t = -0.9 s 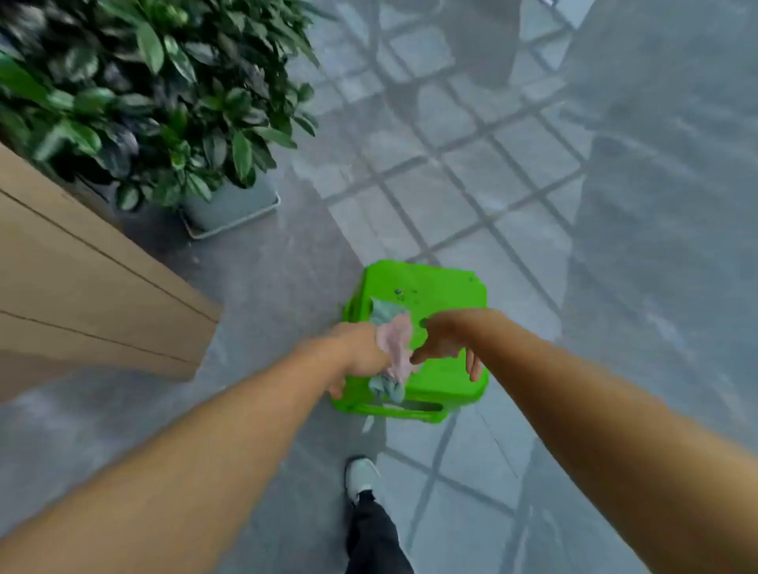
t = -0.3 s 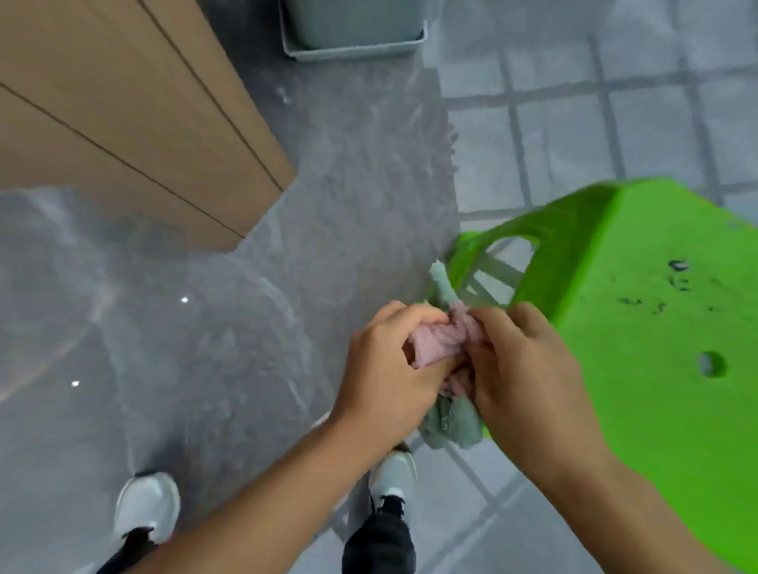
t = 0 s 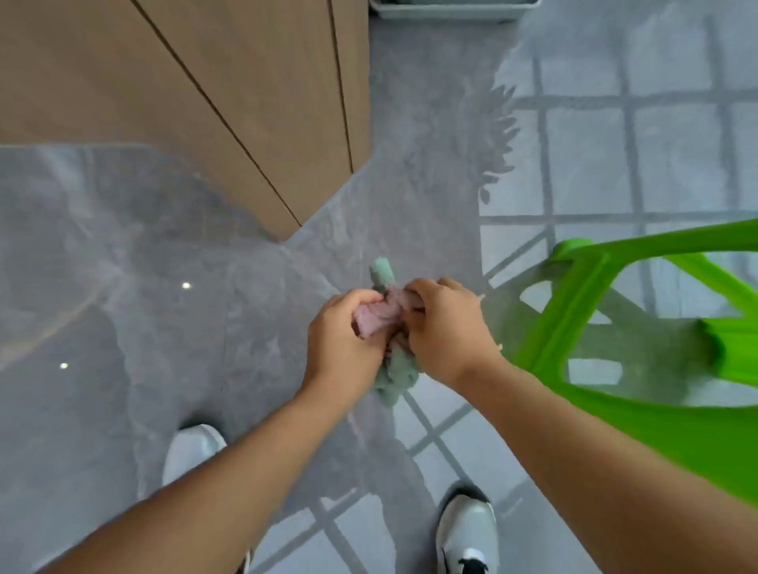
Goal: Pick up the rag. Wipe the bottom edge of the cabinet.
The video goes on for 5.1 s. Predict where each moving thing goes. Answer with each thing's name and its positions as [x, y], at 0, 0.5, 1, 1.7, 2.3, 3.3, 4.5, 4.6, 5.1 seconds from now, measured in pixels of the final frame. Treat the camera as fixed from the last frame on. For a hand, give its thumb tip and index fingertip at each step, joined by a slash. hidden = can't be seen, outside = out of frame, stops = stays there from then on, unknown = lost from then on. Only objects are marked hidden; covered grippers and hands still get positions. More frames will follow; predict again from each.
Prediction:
pink and green rag: [387, 325] [342, 224] [346, 204] [320, 229] [300, 240] [338, 208] [259, 275] [235, 264] [152, 206]
left hand: [391, 322]/[388, 309] [329, 235]/[319, 207] [285, 290]/[262, 265] [282, 287]/[259, 264] [280, 294]/[258, 266] [283, 288]/[259, 265] [175, 319]/[138, 318] [179, 322]/[139, 319] [181, 325]/[140, 323]
right hand: [413, 318]/[410, 308] [362, 189]/[372, 163] [343, 223]/[355, 187] [301, 267]/[304, 224] [264, 291]/[279, 242] [310, 242]/[319, 210] [257, 316]/[237, 276] [233, 302]/[214, 261] [147, 253]/[127, 216]

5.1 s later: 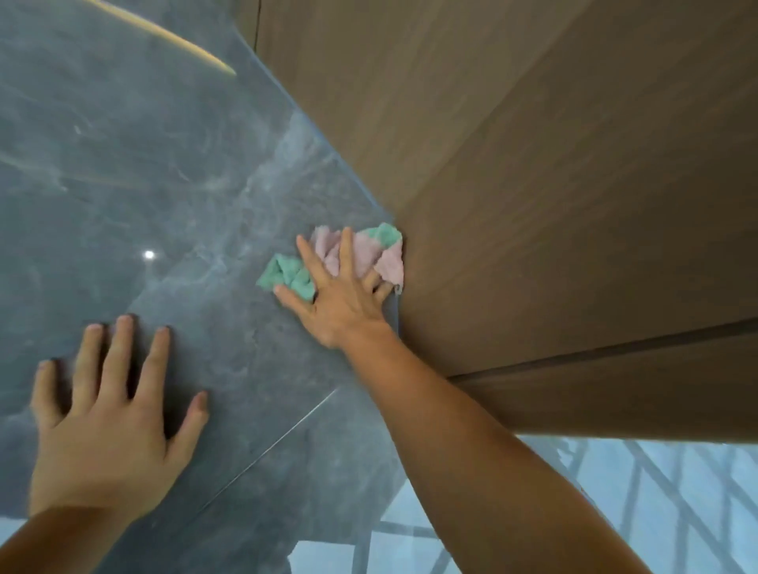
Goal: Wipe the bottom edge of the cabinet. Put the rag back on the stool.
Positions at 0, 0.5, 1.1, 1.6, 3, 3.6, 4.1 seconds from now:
pink and green rag: [338, 258] [306, 318] [336, 290] [349, 249] [367, 466] outside hidden
left hand: [193, 396]/[151, 334] [194, 399]/[149, 336] [196, 402]/[150, 339] [198, 403]/[157, 339] [195, 402]/[144, 341] outside unknown
right hand: [276, 285]/[302, 236] [246, 313]/[278, 254] [290, 293]/[314, 233] [309, 261]/[331, 210] [343, 529]/[336, 450] outside unknown

